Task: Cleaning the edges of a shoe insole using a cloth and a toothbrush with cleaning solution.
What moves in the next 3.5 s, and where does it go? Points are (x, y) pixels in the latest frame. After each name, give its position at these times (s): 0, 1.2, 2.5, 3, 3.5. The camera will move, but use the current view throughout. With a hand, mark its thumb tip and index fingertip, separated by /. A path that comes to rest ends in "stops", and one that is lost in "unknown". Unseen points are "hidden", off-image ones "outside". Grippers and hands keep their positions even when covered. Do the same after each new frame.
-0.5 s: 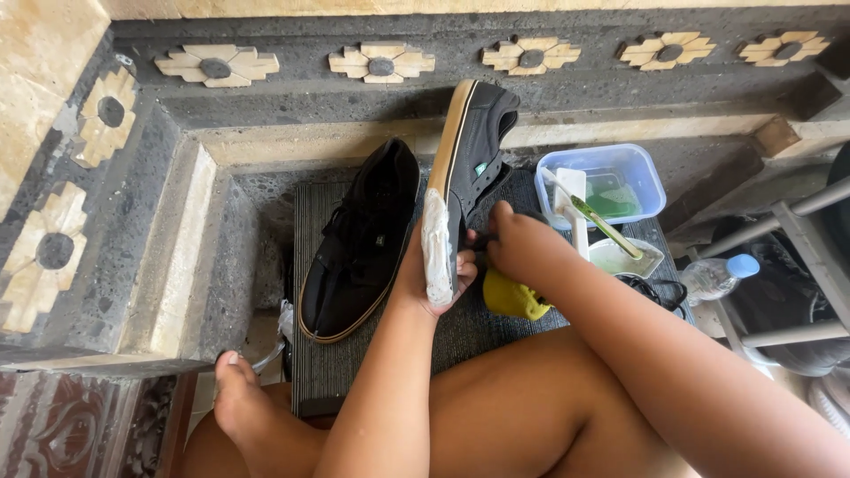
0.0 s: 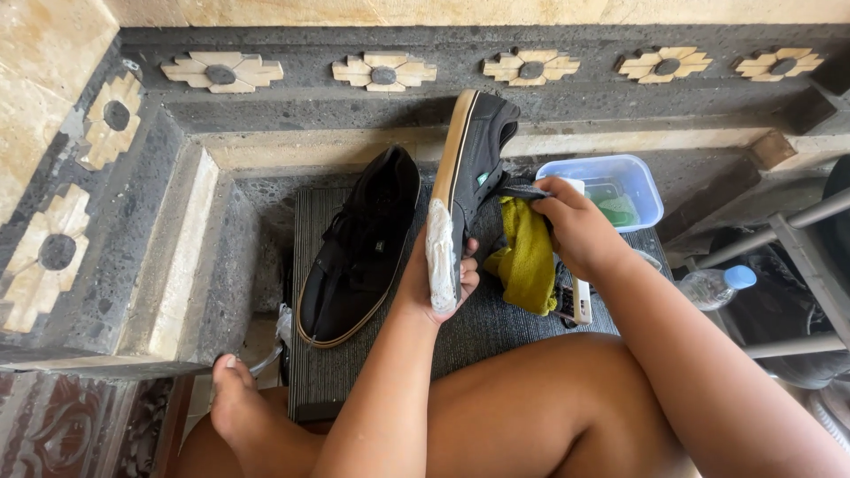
yellow and gray cloth: (523, 250) (504, 268) (518, 276) (525, 258) (522, 258)
left hand: (431, 214)/(462, 234) (442, 217)/(482, 226) (446, 213)/(478, 225) (448, 211)/(448, 214) (437, 214)/(452, 212)
right hand: (542, 207)/(533, 197) (497, 241)/(476, 240) (515, 261)/(520, 289) (534, 221)/(517, 198) (527, 221)/(497, 207)

